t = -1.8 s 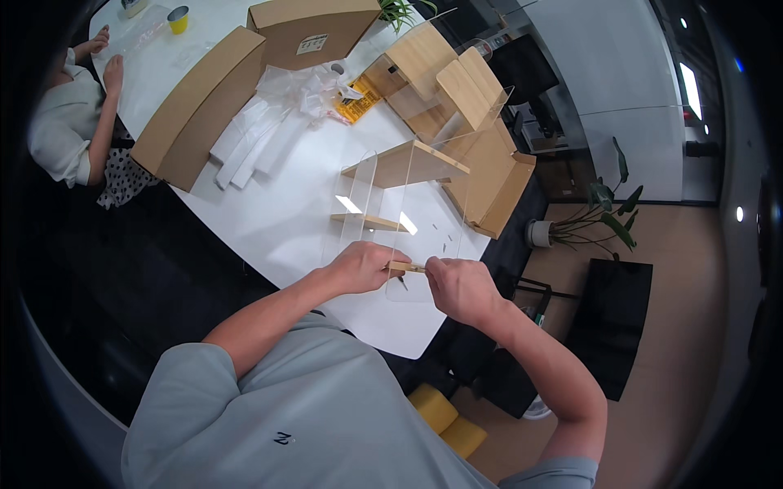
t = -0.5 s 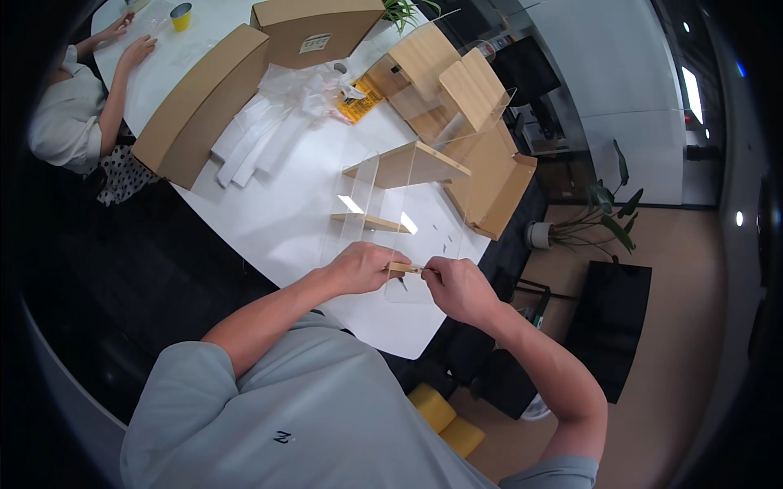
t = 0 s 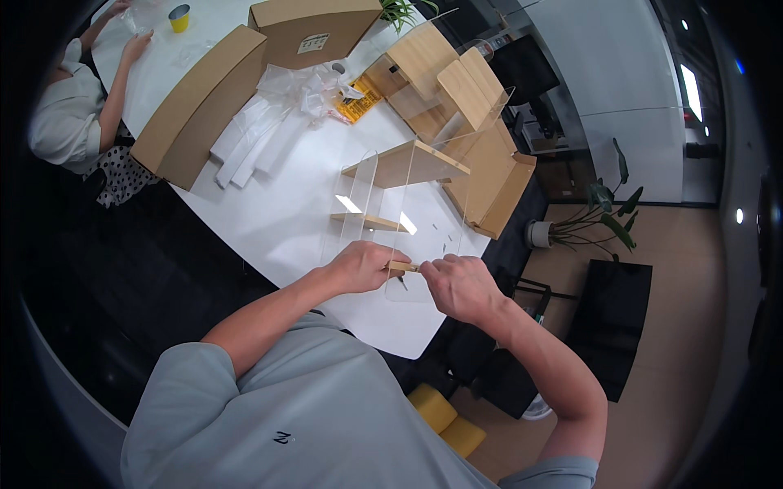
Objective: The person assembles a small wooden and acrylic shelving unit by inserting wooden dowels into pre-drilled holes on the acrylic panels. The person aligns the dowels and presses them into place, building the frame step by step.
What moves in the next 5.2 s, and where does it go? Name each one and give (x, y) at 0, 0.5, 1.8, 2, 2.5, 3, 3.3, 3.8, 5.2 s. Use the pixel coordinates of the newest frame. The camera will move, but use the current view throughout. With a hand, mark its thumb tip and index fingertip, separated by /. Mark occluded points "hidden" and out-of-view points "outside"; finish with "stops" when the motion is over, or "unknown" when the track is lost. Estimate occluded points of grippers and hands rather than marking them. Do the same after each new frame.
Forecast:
partly assembled wood and acrylic shelf: (394, 215) (394, 215) (395, 215) (393, 215) (394, 216) (403, 216) (402, 213) (394, 206) (411, 219)
small metal hex key: hidden hidden hidden (416, 266) (446, 261) (462, 312) (434, 343) (420, 315) (453, 285)
left hand: (399, 273)/(408, 263) (401, 272)/(408, 263) (403, 272)/(408, 264) (401, 272)/(407, 263) (400, 271)/(407, 263) (384, 273)/(393, 261) (376, 269)/(388, 257) (362, 260)/(369, 247) (402, 278)/(406, 268)
right hand: (432, 279)/(435, 277) (425, 277)/(429, 281) (428, 278)/(433, 276) (420, 275)/(423, 279) (454, 267)/(455, 261) (462, 312)/(457, 320) (435, 345)/(431, 349) (421, 318)/(417, 323) (455, 290)/(457, 290)

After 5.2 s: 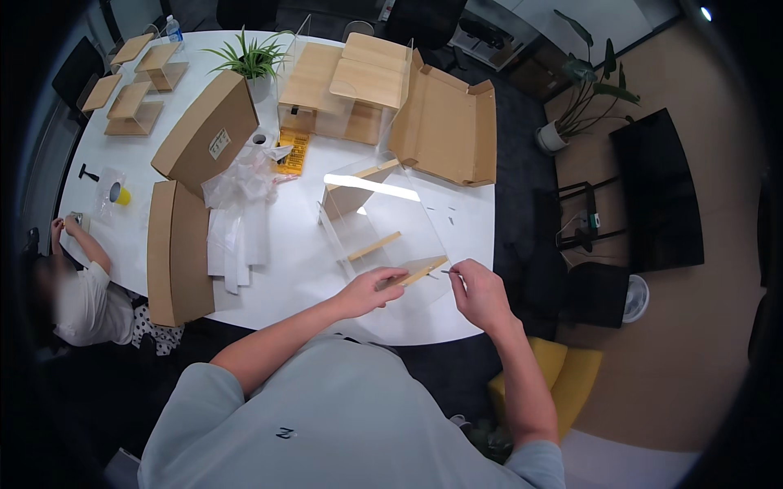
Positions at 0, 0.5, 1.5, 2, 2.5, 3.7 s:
right hand: (452, 275)/(455, 274) (452, 276)/(454, 276) (444, 271)/(436, 281) (452, 274)/(448, 285) (456, 277)/(457, 275) (451, 272)/(452, 281)

